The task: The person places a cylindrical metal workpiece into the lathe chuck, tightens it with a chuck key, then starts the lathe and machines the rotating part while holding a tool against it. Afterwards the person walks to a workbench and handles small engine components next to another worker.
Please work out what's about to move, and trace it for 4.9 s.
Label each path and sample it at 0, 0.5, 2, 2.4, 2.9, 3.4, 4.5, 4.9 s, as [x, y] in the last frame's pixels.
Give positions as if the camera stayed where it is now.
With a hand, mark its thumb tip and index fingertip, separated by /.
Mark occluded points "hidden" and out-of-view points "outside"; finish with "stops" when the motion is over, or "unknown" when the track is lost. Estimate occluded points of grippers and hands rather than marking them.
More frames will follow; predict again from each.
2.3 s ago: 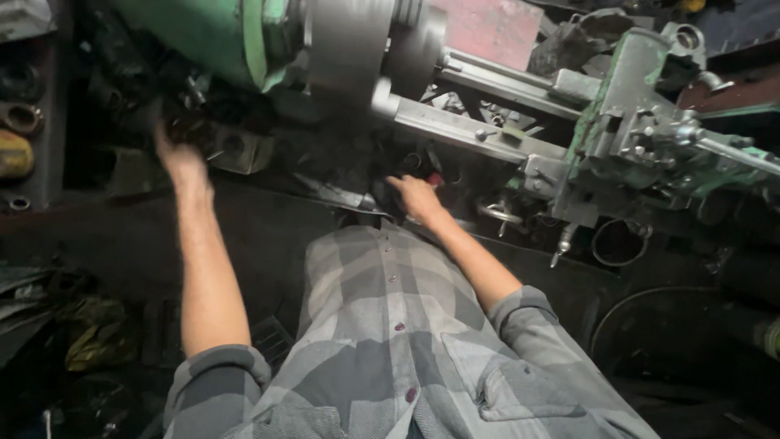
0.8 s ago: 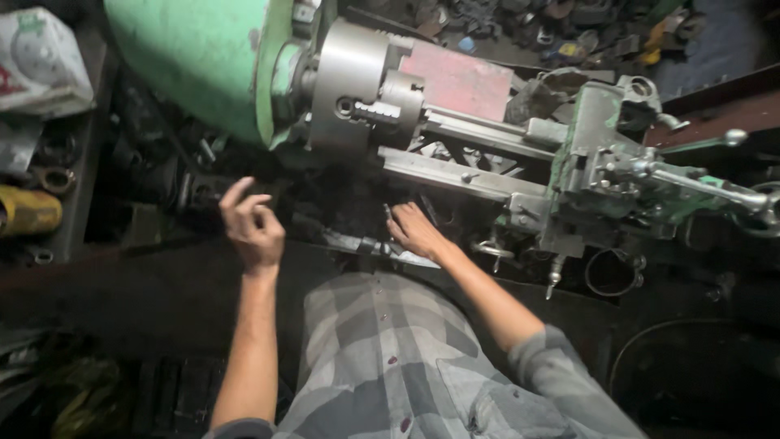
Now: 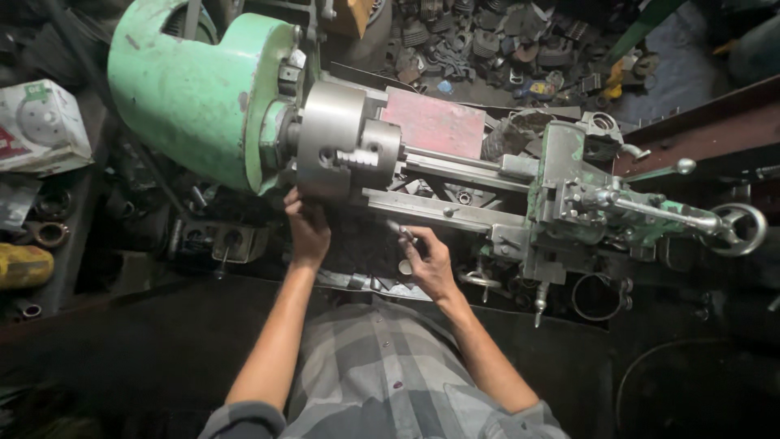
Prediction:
steel chuck key: [401, 232] [361, 186] [384, 171] [375, 161] [400, 171] hidden hidden hidden
round steel lathe chuck: [338, 140] [334, 131] [332, 124] [332, 125] [335, 137] stops
small cylindrical metal workpiece: hidden hidden hidden hidden [410, 157] hidden [330, 280] [156, 365]
left hand: [318, 198]/[310, 193] [353, 206]/[352, 201] [369, 184]/[352, 178] [370, 180]/[356, 175] [390, 186]/[384, 169] [336, 250]/[334, 237] [330, 289]/[326, 282] [152, 376]/[147, 357]
right hand: [402, 242]/[405, 231] [380, 205]/[363, 173] [490, 125]/[484, 120] [444, 65]/[437, 56] [421, 142]/[412, 136] [441, 178]/[437, 169] [341, 279]/[337, 271] [187, 357]/[180, 348]

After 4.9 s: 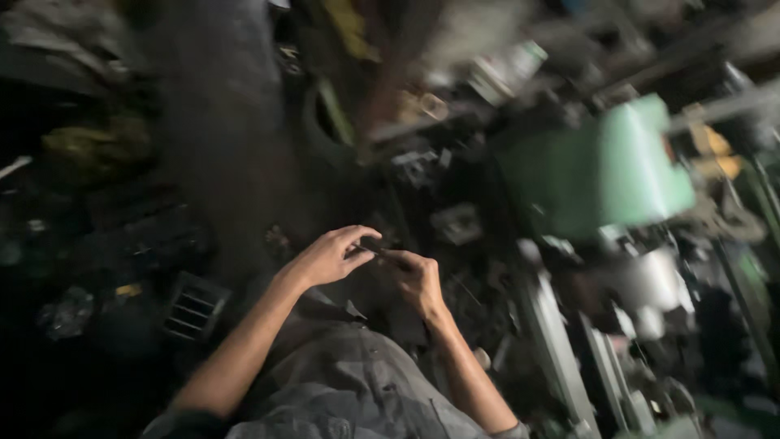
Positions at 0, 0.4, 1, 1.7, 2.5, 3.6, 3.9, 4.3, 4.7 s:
small cylindrical metal workpiece: [372, 245] [150, 119] outside outside outside outside outside outside outside
left hand: [374, 253]/[380, 237] [126, 109]/[147, 105] outside outside outside outside outside outside outside
right hand: [384, 262]/[385, 251] [160, 144]/[153, 126] outside outside outside outside outside outside outside

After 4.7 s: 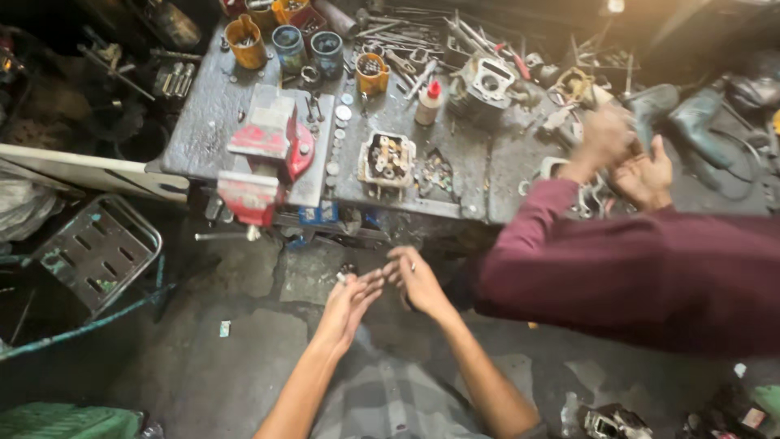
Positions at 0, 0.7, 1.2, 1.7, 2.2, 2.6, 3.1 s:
small cylindrical metal workpiece: [342, 279] [348, 187] [378, 141] [389, 144] [399, 135] [369, 134] [368, 125]
small engine cylinder head: [386, 161] [387, 170] [401, 175] [405, 177] [404, 180] [400, 150] [400, 150]
left hand: [358, 283]/[363, 281] [366, 181]/[367, 184] [391, 139]/[386, 128] [401, 147]/[396, 135] [412, 137]/[403, 133] [377, 133]/[373, 137] [368, 128]/[369, 122]
right hand: [398, 255]/[387, 253] [410, 148]/[412, 155] [433, 188]/[430, 195] [422, 177]/[424, 179] [422, 179]/[427, 190] [436, 119]/[428, 129] [392, 102]/[392, 101]

